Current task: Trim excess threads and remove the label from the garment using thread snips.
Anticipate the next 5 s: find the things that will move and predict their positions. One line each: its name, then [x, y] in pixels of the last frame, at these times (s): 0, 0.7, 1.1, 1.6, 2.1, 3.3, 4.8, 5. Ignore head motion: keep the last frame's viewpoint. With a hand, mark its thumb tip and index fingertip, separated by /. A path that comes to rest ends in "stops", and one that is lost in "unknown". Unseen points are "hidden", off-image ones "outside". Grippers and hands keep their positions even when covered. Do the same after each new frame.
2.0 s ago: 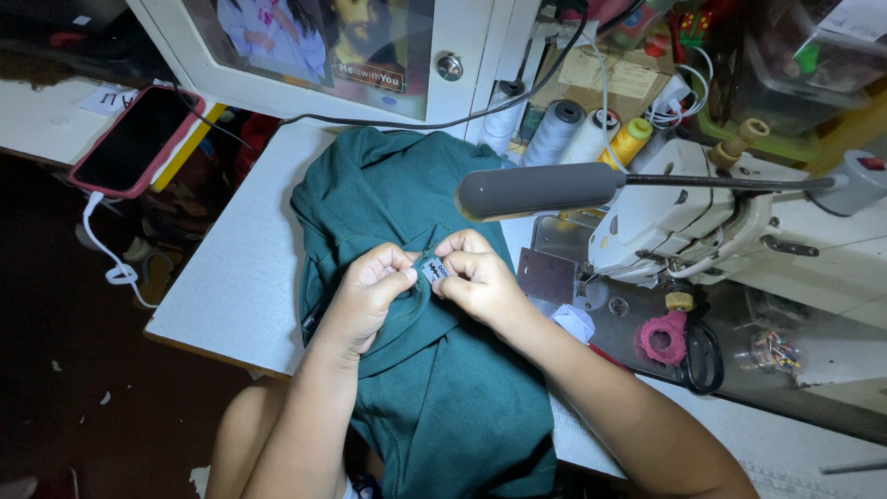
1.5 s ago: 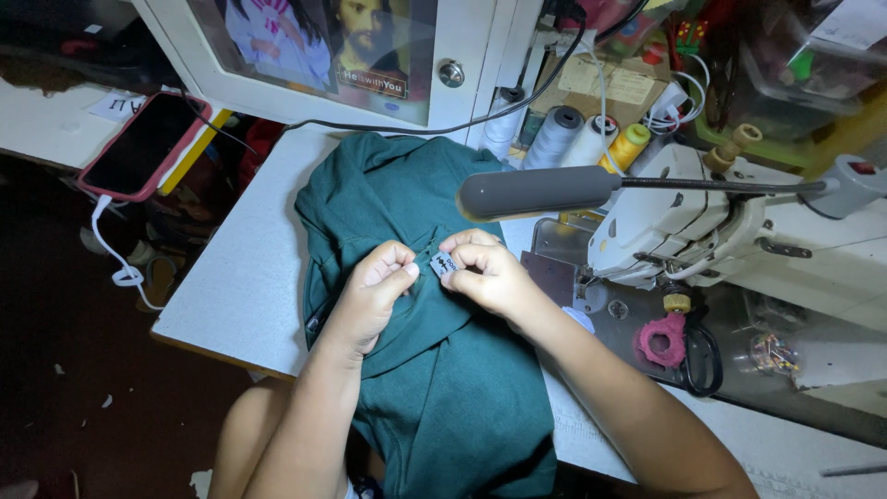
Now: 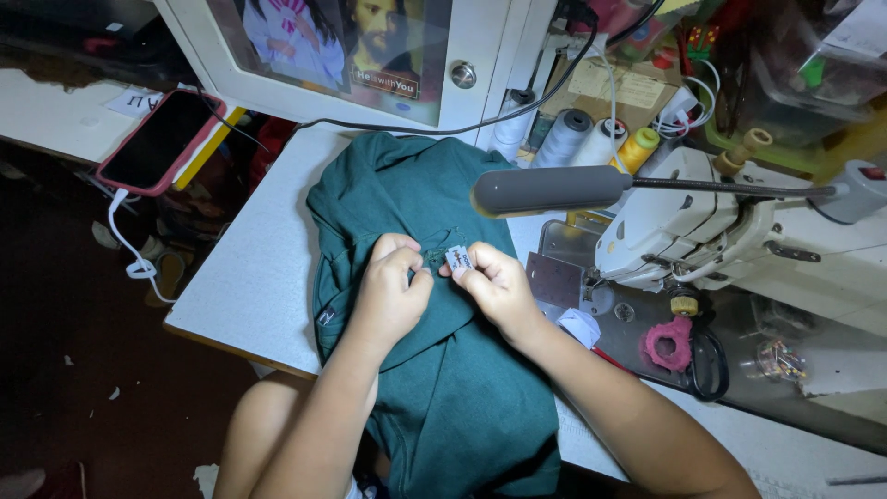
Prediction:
metal razor blade: [457, 259] [444, 276] [439, 273] [436, 273] [442, 270] [464, 251] [435, 272] [435, 272]
right hand: [452, 268]/[465, 284] [446, 285]/[462, 296] [441, 283]/[462, 295] [437, 283]/[461, 294] [441, 283]/[463, 293] [458, 260]/[454, 272] [437, 283]/[460, 293] [436, 283]/[457, 293]

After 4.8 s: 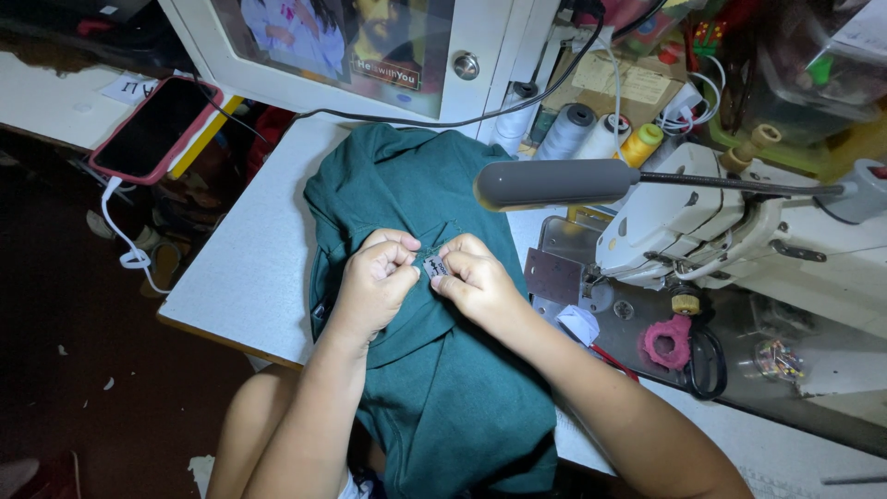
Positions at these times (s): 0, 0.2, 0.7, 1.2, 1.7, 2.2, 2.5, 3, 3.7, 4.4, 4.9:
metal razor blade: [434, 268] [434, 267] [433, 269] [439, 269] [454, 255] [448, 266] [435, 273] [434, 274] [432, 275] [449, 257] [483, 284]
left hand: [410, 271]/[412, 273] [410, 271]/[411, 273] [410, 271]/[413, 274] [409, 272]/[411, 274] [413, 276]/[413, 278] [412, 274]/[412, 273] [410, 274]/[409, 277] [409, 277]/[407, 278] [409, 279]/[405, 281] [405, 277]/[405, 282] [413, 269]/[413, 254]
right hand: [435, 279]/[458, 289] [435, 278]/[455, 289] [435, 282]/[458, 291] [441, 279]/[461, 289] [452, 265]/[467, 279] [447, 276]/[463, 290] [440, 282]/[458, 294] [436, 286]/[458, 294] [434, 285]/[452, 294] [448, 266]/[463, 281] [478, 296]/[507, 309]

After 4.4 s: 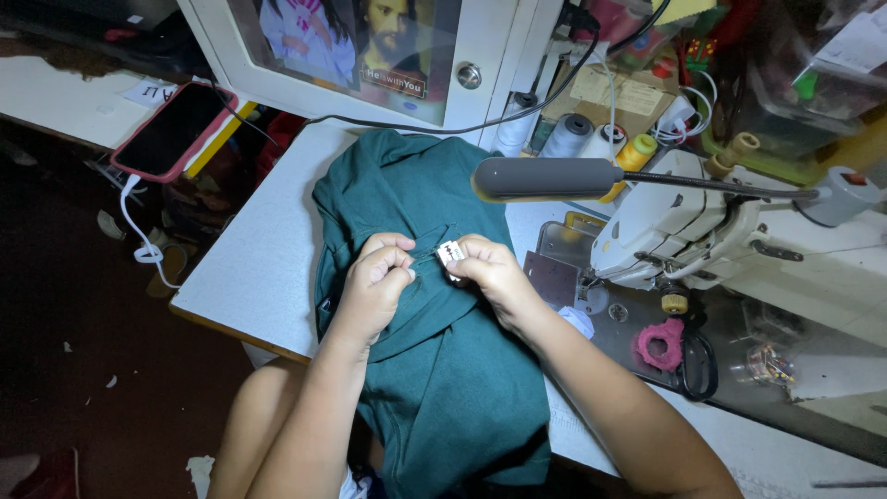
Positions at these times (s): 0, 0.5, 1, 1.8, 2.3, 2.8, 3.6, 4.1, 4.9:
dark green shirt: [425, 304] [426, 301] [415, 288] [415, 288] [384, 280] [386, 283] [270, 234] [66, 296] [368, 393]
metal razor blade: [450, 255] [482, 278] [557, 386] stops
left hand: [408, 274]/[408, 278] [415, 266]/[416, 252] [398, 279]/[391, 245] [312, 324]/[300, 288] [362, 292]/[355, 268] [319, 217]/[319, 222] unknown
right hand: [449, 264]/[463, 279] [477, 290]/[504, 303] [569, 397]/[571, 389] unknown

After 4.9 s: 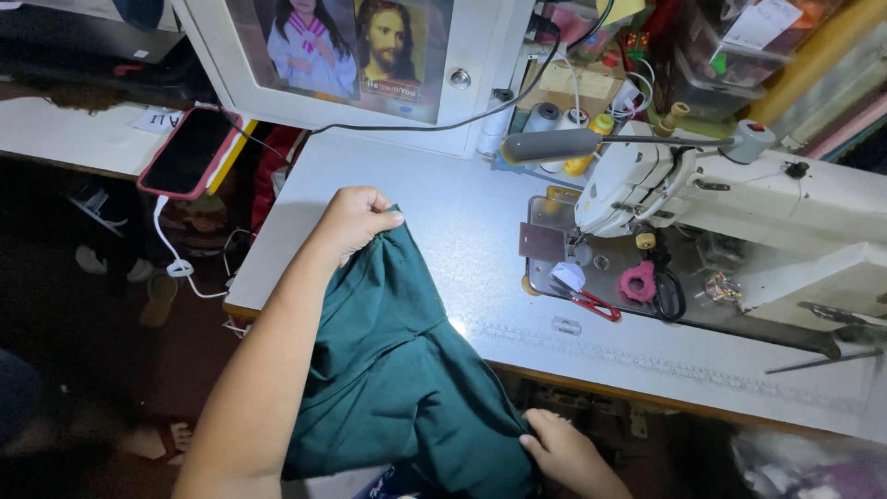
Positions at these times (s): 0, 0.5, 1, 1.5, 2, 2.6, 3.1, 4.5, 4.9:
dark green shirt: [395, 367] [390, 365] [354, 324] [367, 286] [348, 267] [339, 269] [349, 283] stops
left hand: [401, 218]/[390, 221] [394, 207]/[384, 204] [453, 403]/[445, 388] [401, 295]/[378, 254] [388, 210]/[368, 187] [386, 327]/[378, 300] [311, 348]/[343, 298] [331, 301]/[331, 291] [437, 352]/[446, 333]
right hand: [520, 435]/[521, 434] [462, 391]/[460, 368] [390, 294]/[401, 255] [408, 207]/[419, 187] [418, 429]/[425, 340] [444, 327]/[432, 314] [518, 352]/[493, 365] [509, 342]/[494, 338] [515, 341]/[504, 341]

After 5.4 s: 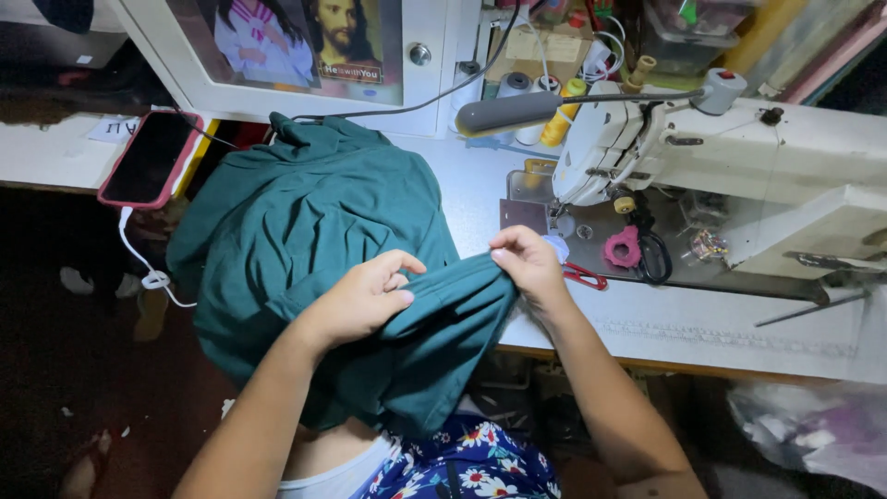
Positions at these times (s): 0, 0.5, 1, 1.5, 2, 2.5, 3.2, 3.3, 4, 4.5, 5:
dark green shirt: [333, 270] [337, 267] [340, 275] [337, 271] [341, 256] [332, 240] stops
red thread snips: [581, 274] [581, 274] [572, 264] [545, 257] [486, 252] [476, 233] [460, 238] stops
left hand: [406, 300]/[425, 278] [443, 310]/[459, 308] [441, 265]/[454, 240] [433, 252]/[448, 224] [417, 206]/[440, 179] [415, 205]/[434, 184] [418, 216]/[435, 198] [419, 211]/[437, 195] [424, 204]/[441, 196] [427, 214]/[442, 205] [426, 215]/[442, 206]
right hand: [494, 250]/[491, 240] [493, 280]/[489, 267] [577, 274]/[562, 265] [560, 260]/[547, 250] [466, 267]/[475, 249] [464, 203]/[445, 208] [452, 214]/[429, 234] [449, 238]/[446, 235] [455, 217]/[437, 235] stops

